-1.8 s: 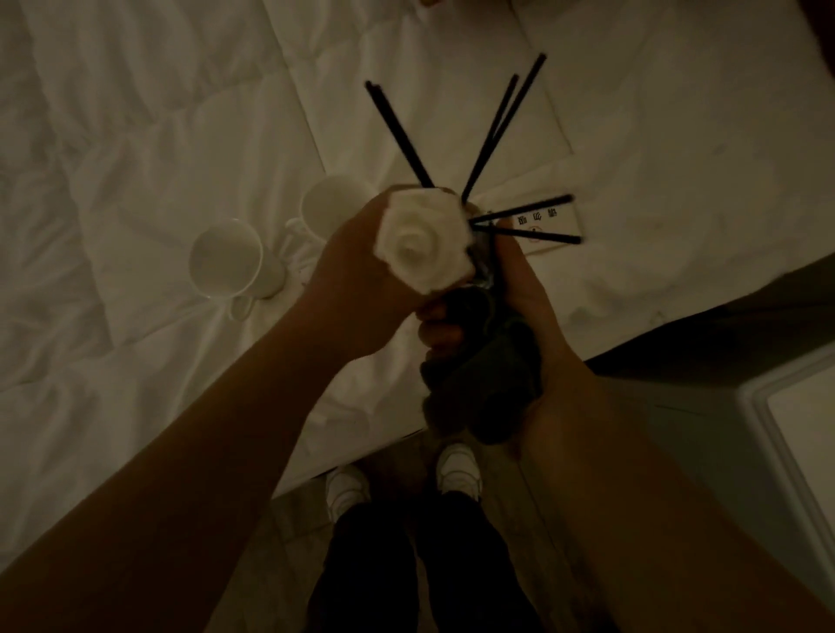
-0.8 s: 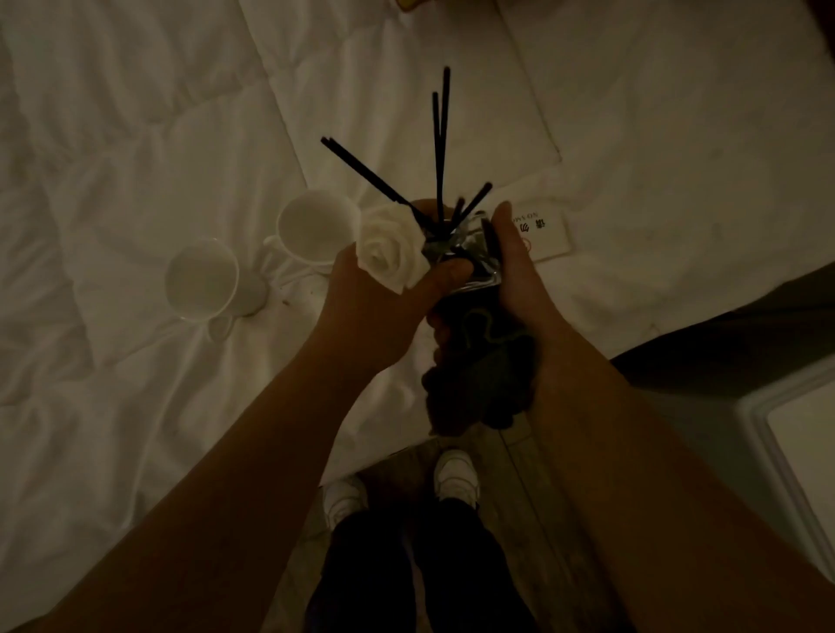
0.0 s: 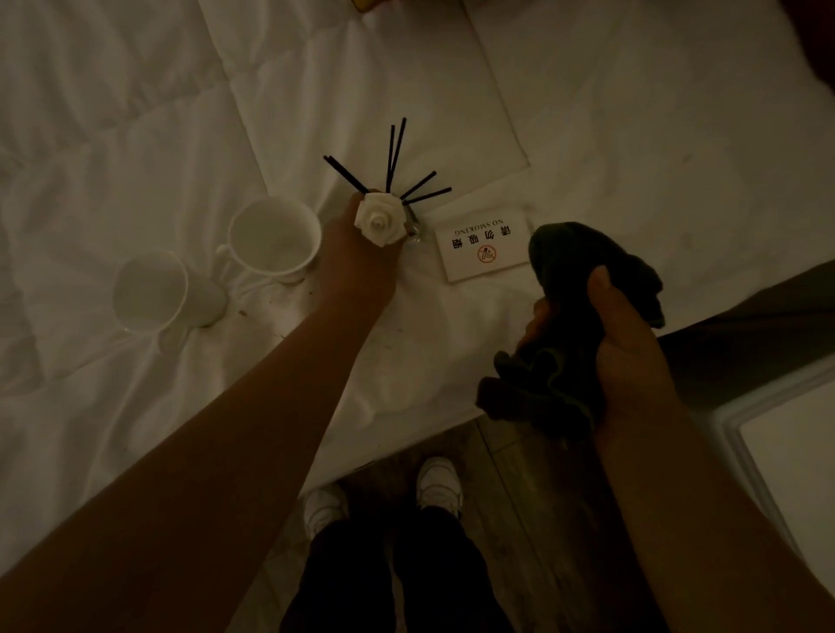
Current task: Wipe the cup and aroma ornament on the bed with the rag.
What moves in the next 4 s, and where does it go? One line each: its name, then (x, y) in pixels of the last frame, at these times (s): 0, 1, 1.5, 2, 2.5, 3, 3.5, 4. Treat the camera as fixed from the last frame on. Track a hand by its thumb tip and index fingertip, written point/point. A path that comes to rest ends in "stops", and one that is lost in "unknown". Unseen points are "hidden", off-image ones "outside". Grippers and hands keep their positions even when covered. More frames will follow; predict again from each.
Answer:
dark green rag: (568, 326) (510, 269) (487, 293) (508, 285) (559, 303) (521, 336) (541, 352) (559, 383)
white no-smoking sign: (483, 244) (496, 332) (492, 248) (480, 243) (538, 288) (532, 306) (524, 328) (544, 323)
left hand: (406, 221)/(396, 205) (501, 307)/(491, 297) (449, 254)/(512, 270) (476, 254)/(508, 254) (514, 266)/(537, 244) (512, 258)/(550, 269) (506, 262)/(562, 294) (519, 258)/(563, 286)
right hand: (590, 282)/(538, 271) (505, 289)/(512, 248) (472, 353)/(476, 302) (492, 325)/(505, 270) (580, 209)/(561, 207) (529, 285)/(521, 239) (546, 266)/(545, 230) (574, 318)/(583, 294)

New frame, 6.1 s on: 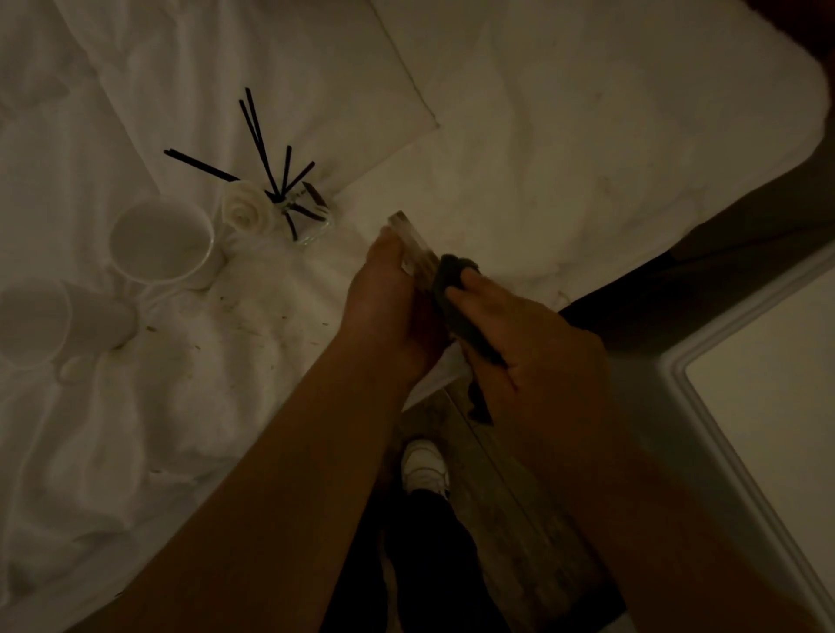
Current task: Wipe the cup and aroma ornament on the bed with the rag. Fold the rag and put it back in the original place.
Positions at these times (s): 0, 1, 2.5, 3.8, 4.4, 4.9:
dark green rag: (466, 317) (460, 202) hidden hidden hidden hidden
white no-smoking sign: (416, 251) (382, 165) hidden hidden hidden hidden
left hand: (397, 227)/(438, 237) (396, 201)/(367, 183) unknown
right hand: (467, 339)/(458, 289) (411, 137)/(408, 127) unknown

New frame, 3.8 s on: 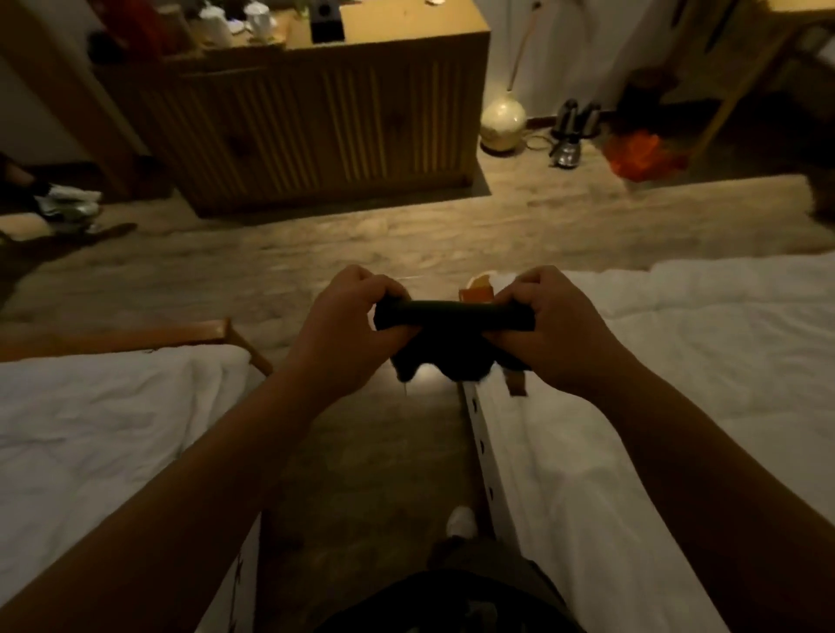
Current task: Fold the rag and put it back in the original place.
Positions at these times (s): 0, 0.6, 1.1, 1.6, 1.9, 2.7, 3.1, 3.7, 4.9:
dark green rag: (450, 333) (395, 132) (358, 38) outside outside outside outside (379, 16) (379, 16)
left hand: (410, 321)/(410, 302) (364, 117)/(355, 110) (332, 41)/(331, 15) outside outside outside outside (370, 21)/(365, 17) (373, 2)/outside
right hand: (488, 328)/(489, 314) (416, 130)/(422, 104) (377, 34)/(388, 14) outside outside outside outside (389, 18)/(395, 12) (379, 14)/(389, 0)

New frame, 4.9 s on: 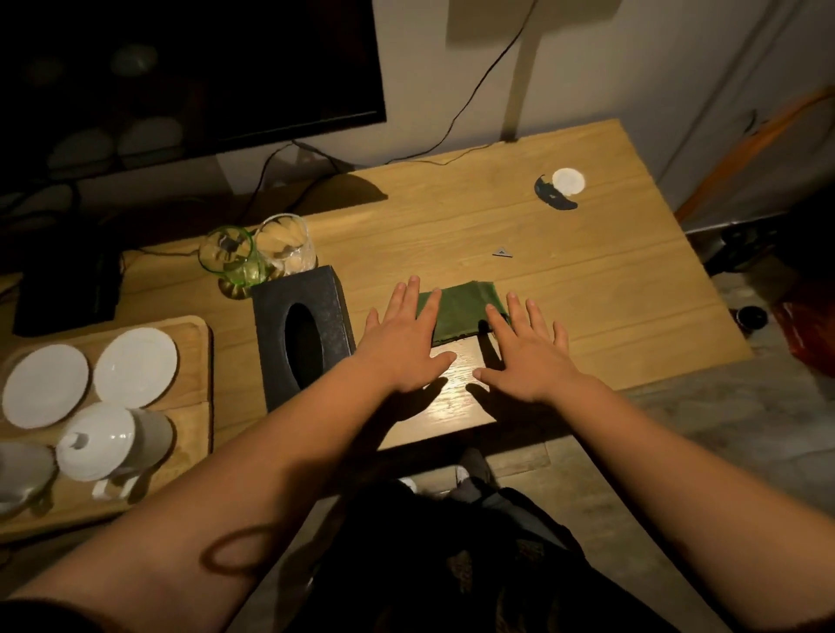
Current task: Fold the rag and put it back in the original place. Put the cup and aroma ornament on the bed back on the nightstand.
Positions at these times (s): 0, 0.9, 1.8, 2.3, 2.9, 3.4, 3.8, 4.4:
left hand: (454, 353)/(437, 284) (729, 602)/(799, 500) unknown
right hand: (471, 369)/(489, 300) outside unknown

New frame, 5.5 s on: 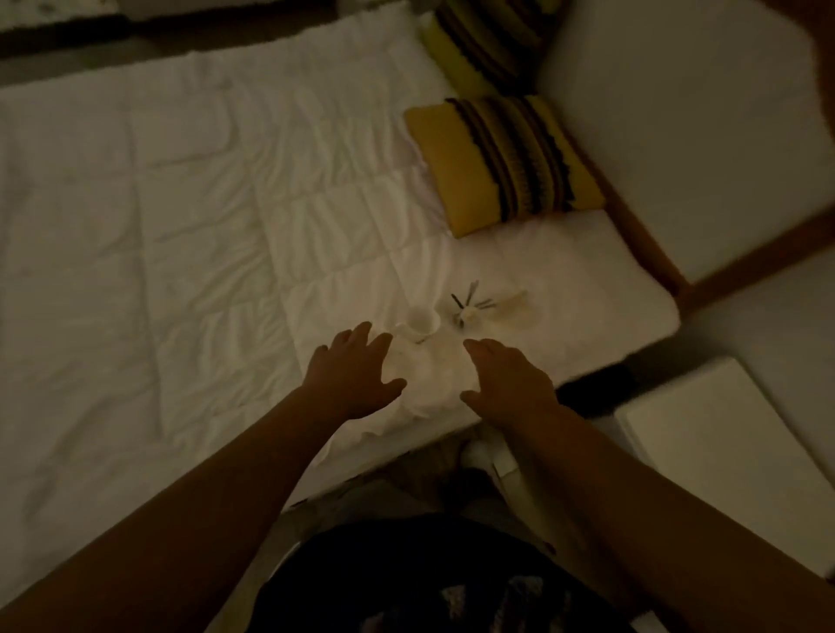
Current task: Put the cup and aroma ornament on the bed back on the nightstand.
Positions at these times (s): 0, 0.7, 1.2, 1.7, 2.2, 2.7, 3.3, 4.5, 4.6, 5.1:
white cup with handle: (385, 342) (385, 342) (372, 339) (393, 335) (475, 359) (625, 386) (728, 413) (746, 398) stops
white cup with handle: (419, 324) (419, 324) (417, 322) (430, 333) (512, 367) (674, 414) (760, 448) (758, 437) stops
left hand: (405, 379)/(388, 329) (407, 338)/(376, 306) (381, 354)/(374, 317) (403, 351)/(401, 315) (479, 378)/(487, 340) (621, 405)/(648, 379) (709, 422)/(750, 418) (736, 420)/(754, 382) (737, 416)/(758, 380) (742, 421)/(760, 375)
right hand: (457, 389)/(468, 335) (424, 342)/(411, 306) (415, 339)/(402, 310) (422, 353)/(420, 317) (497, 380)/(510, 344) (653, 414)/(683, 395) (738, 434)/(775, 441) (730, 435)/(781, 428) (729, 432)/(778, 427) (732, 426)/(782, 424)

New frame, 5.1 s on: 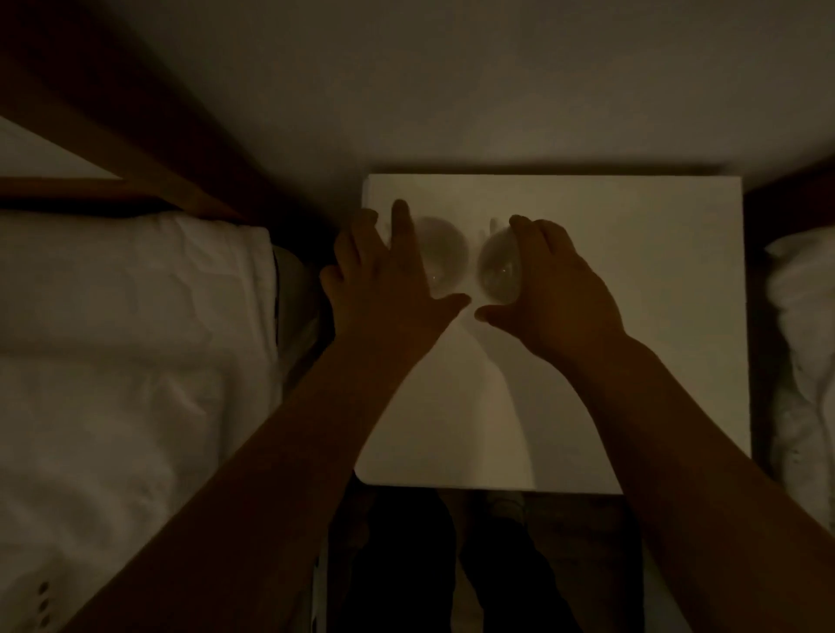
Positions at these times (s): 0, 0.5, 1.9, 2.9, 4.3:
white no-smoking sign: (35, 602) (35, 602) (35, 602) (35, 602) (43, 630)
white cup with handle: (434, 255) (432, 252) (429, 204) (403, 226) hidden
white cup with handle: (506, 265) (499, 252) (491, 212) hidden hidden
left hand: (469, 301)/(402, 201) (420, 296)/(460, 211) (449, 243)/(443, 173) (369, 317)/(302, 245) outside
right hand: (472, 316)/(513, 219) (477, 296)/(504, 201) (457, 257)/(507, 166) (406, 329)/(457, 201) (33, 622)/(48, 625)

